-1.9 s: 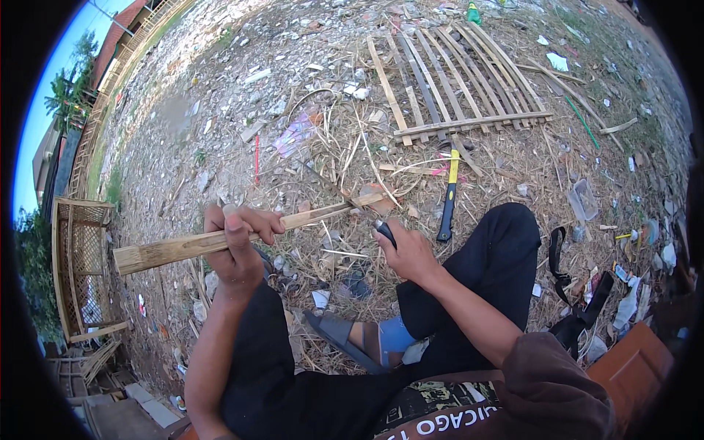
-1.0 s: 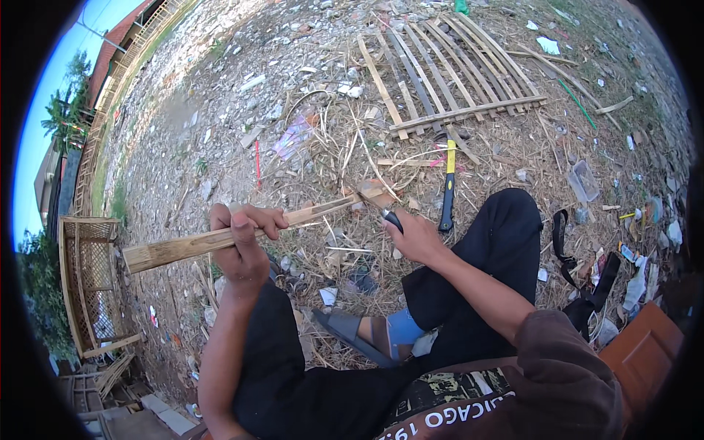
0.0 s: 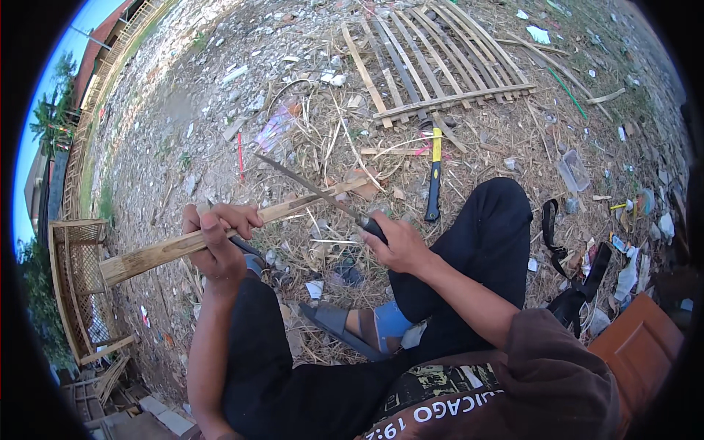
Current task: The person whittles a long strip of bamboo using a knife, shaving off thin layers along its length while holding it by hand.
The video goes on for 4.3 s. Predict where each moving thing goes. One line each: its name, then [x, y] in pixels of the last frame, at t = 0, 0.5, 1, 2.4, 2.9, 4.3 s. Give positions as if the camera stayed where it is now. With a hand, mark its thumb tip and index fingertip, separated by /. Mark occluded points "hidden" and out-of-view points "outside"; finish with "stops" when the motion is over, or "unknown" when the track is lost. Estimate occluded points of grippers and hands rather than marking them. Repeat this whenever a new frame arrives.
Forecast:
long knife with black handle: [324, 196] [341, 184] [365, 187] [376, 189] [359, 196] [330, 200]
left hand: [205, 215]/[220, 220] [208, 221]/[219, 227] [204, 216]/[217, 223] [206, 207]/[223, 212] [192, 207]/[208, 216] [187, 239]/[200, 243]
right hand: [368, 233]/[377, 225] [367, 220]/[377, 225] [377, 212]/[386, 220] [385, 214]/[394, 218] [373, 219]/[384, 221] [359, 223]/[370, 226]

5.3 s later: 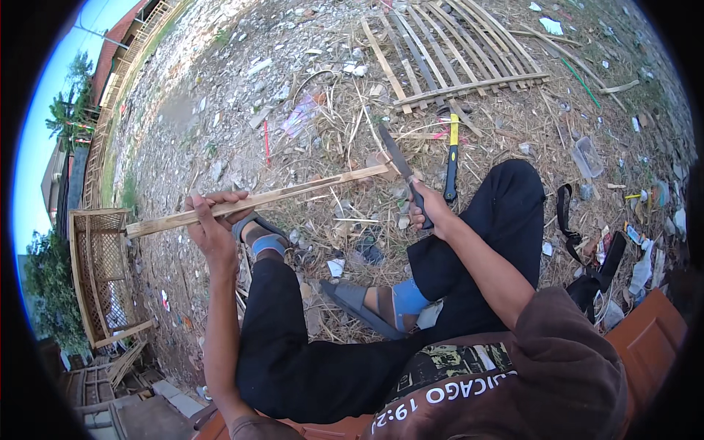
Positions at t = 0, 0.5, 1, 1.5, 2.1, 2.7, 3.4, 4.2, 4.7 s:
long bamboo strip: [262, 199] [233, 200] [252, 196] [267, 195] [273, 191] [273, 189] [269, 190] [271, 182] [271, 181]
long knife with black handle: [405, 173] [421, 163] [389, 183] [349, 178] [360, 175] [347, 182] [377, 184] [360, 167] [365, 169]
left hand: [194, 197]/[214, 198] [147, 225]/[171, 220] [192, 193]/[209, 199] [210, 182]/[224, 194] [219, 176]/[232, 189] [221, 173]/[232, 189] [228, 169]/[237, 188] [231, 157]/[239, 178] [231, 155]/[238, 174]
right hand: [413, 184]/[412, 202] [431, 177]/[423, 195] [397, 204]/[404, 209] [366, 212]/[376, 213] [375, 205]/[386, 204] [379, 207]/[388, 211] [388, 204]/[396, 212] [375, 202]/[383, 203] [384, 202]/[394, 208]

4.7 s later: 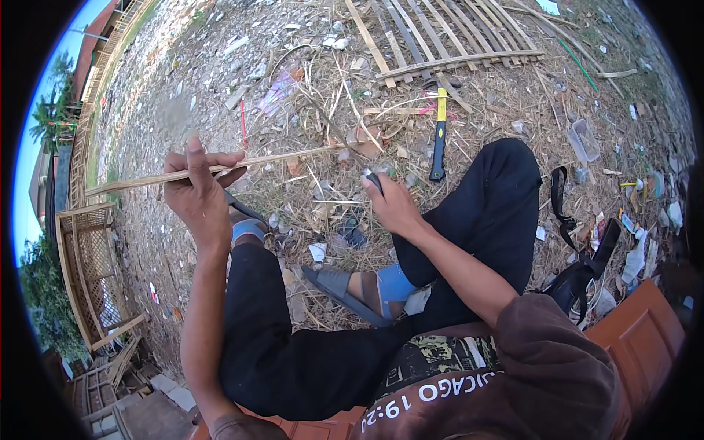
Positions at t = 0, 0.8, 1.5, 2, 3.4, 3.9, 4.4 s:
long knife with black handle: [347, 146] [373, 158] [356, 158] [376, 162] [324, 155] [312, 162] [335, 162]
left hand: [192, 141]/[203, 160] [185, 135]/[198, 155] [184, 146]/[197, 165] [185, 150]/[196, 170] [176, 169]/[211, 179] stops
right hand: [367, 182]/[378, 187] [386, 180]/[393, 191] [379, 182]/[390, 189] [385, 188]/[394, 197] [334, 201]/[342, 200] [341, 209]/[349, 211] [349, 191]/[355, 198]

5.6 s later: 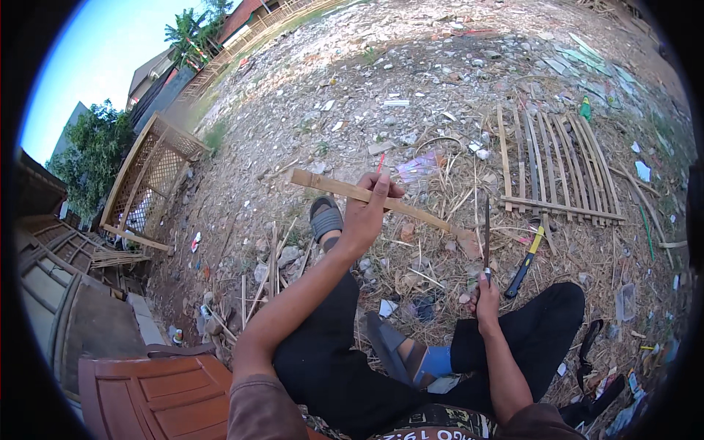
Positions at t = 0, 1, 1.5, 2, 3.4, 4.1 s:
long bamboo strip: [392, 205] [407, 189] [437, 200] [417, 206] [426, 241] [439, 227]
long knife with black handle: [486, 249] [514, 271] [501, 269] [511, 274] [435, 234] [415, 233]
left hand: [380, 174]/[392, 190] [381, 169]/[405, 151] [406, 174]/[406, 151] [412, 210]/[409, 201] [410, 260]/[407, 266] [413, 256]/[411, 267]
right hand: [483, 274]/[479, 287] [502, 292]/[510, 288] [497, 296]/[505, 291] [502, 294]/[510, 290] [454, 303]/[460, 281] [444, 305]/[452, 276]

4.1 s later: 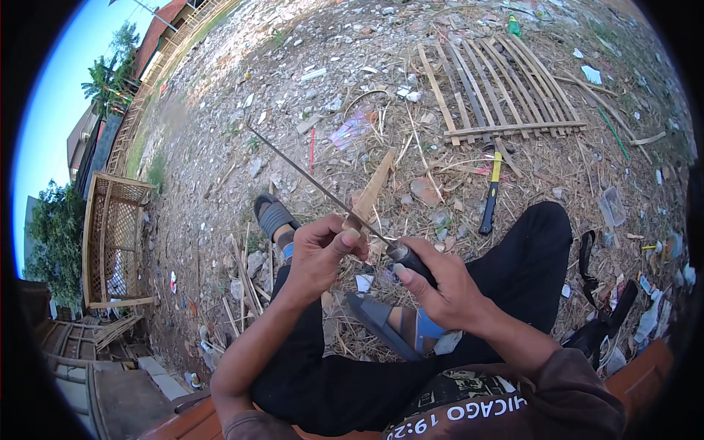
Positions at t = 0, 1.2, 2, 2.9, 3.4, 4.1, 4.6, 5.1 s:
long bamboo strip: [371, 191] [371, 195] [375, 193] [379, 191] [389, 199] [397, 202] [384, 195] [349, 154]
long knife with black handle: [343, 207] [346, 211] [363, 196] [356, 195] [334, 218] [384, 194] [417, 200] [445, 191]
left hand: [350, 233]/[356, 244] [361, 239]/[359, 240] [364, 236]/[361, 237] [369, 233]/[366, 232] [387, 243]/[386, 240] [392, 254]/[386, 252] [367, 238]/[365, 215] [292, 187]/[300, 172]
right hand: [403, 276]/[403, 241] [405, 263]/[412, 247] [409, 240]/[412, 232] [407, 246]/[412, 246] [421, 249]/[425, 245] [425, 217]/[436, 218] [432, 217]/[435, 219] [460, 222]/[457, 236]

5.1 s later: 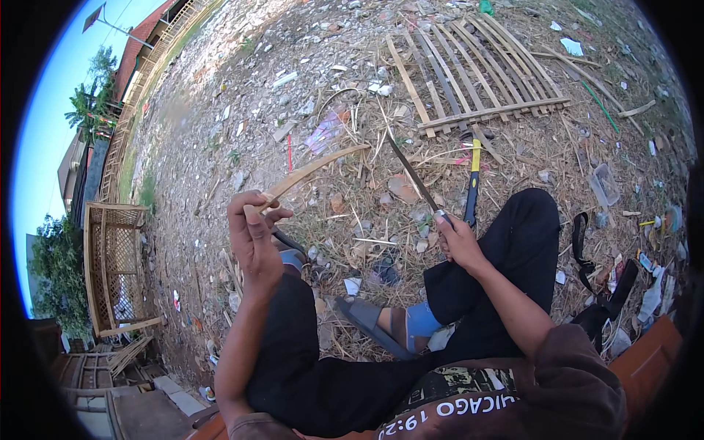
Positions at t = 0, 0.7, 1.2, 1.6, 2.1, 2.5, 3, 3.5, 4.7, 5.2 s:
long bamboo strip: [303, 172] [298, 192] [312, 216] [313, 221] [310, 227] [307, 227] [321, 220] [311, 221] [316, 220] [303, 216]
long knife with black handle: [420, 187] [422, 188] [422, 182] [353, 206] [326, 226] [349, 211] [398, 190] [380, 187] [407, 191] [364, 210]
left hand: [249, 214]/[259, 196] [131, 242]/[188, 243] [126, 256]/[174, 264] [127, 264]/[179, 278] [117, 278]/[178, 293] [125, 271]/[179, 290] [133, 279]/[187, 297] [150, 276]/[185, 297] [155, 274]/[185, 290] [132, 273]/[192, 282]
right hand: [439, 218]/[438, 232] [436, 217]/[436, 230] [437, 216]/[437, 230] [390, 241]/[400, 243] [399, 245]/[402, 241] [418, 235]/[418, 231] [437, 220]/[435, 218] [433, 222]/[433, 220] [454, 216]/[455, 208] [395, 253]/[401, 242]

